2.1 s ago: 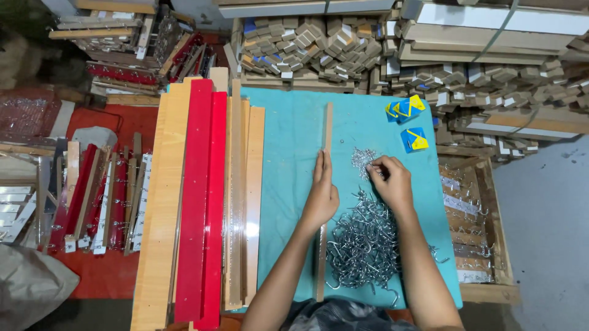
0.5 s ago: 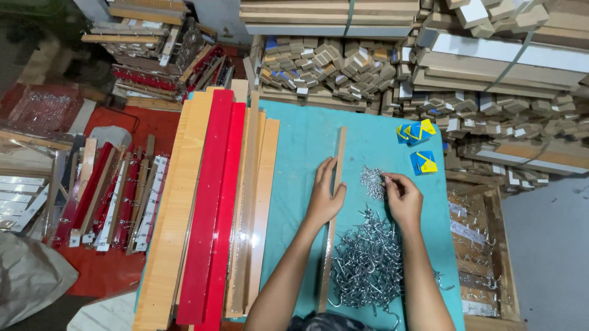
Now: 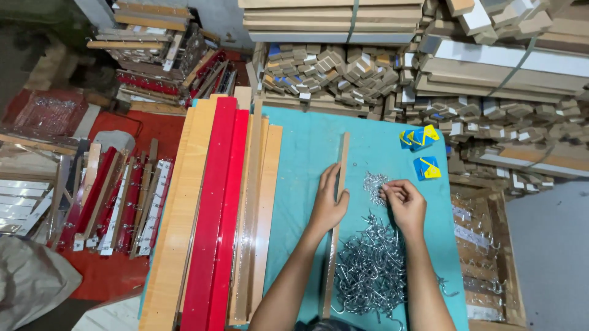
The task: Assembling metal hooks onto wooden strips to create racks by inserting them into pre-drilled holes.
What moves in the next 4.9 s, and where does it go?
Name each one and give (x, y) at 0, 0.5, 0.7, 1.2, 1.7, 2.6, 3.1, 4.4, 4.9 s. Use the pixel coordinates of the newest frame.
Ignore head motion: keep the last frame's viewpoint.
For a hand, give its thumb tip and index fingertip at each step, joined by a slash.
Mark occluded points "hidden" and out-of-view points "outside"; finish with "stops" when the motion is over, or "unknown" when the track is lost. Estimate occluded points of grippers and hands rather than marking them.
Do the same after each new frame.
small metal screw eye: (383, 187) (378, 185) (370, 176) (349, 154) (346, 161) stops
right hand: (385, 187)/(387, 183) (381, 186)/(382, 180) (372, 178)/(373, 173) (351, 155)/(351, 152) (346, 163)/(351, 162) (342, 166)/(342, 158) (343, 160)/(349, 164) stops

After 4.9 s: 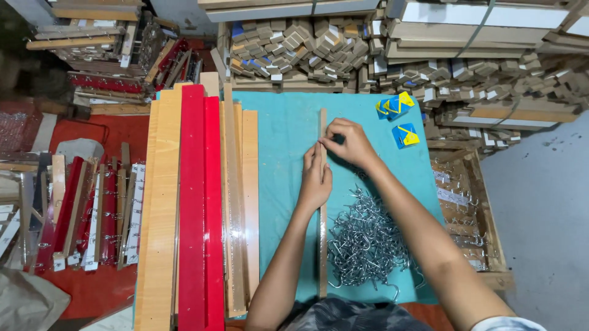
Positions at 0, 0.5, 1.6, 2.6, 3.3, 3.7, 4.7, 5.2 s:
thin wooden strip: (323, 202) (324, 201) (322, 201) (322, 199) (322, 201) (323, 204) (321, 202) (313, 165)
left hand: (325, 166)/(318, 142) (326, 166)/(318, 142) (325, 167)/(318, 144) (326, 168)/(318, 142) (325, 169)/(318, 143) (327, 168)/(319, 143) (325, 165)/(318, 143) (318, 131)/(314, 109)
right hand: (321, 141)/(329, 140) (323, 140)/(326, 137) (319, 142)/(327, 140) (322, 144)/(324, 138) (321, 143)/(327, 142) (323, 142)/(326, 138) (330, 142)/(330, 148) (356, 156)/(355, 153)

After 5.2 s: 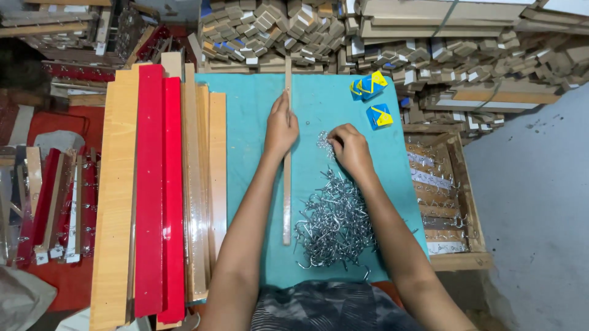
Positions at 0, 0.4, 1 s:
left hand: (290, 115)/(286, 92) (293, 147)/(286, 120) (293, 228)/(281, 197)

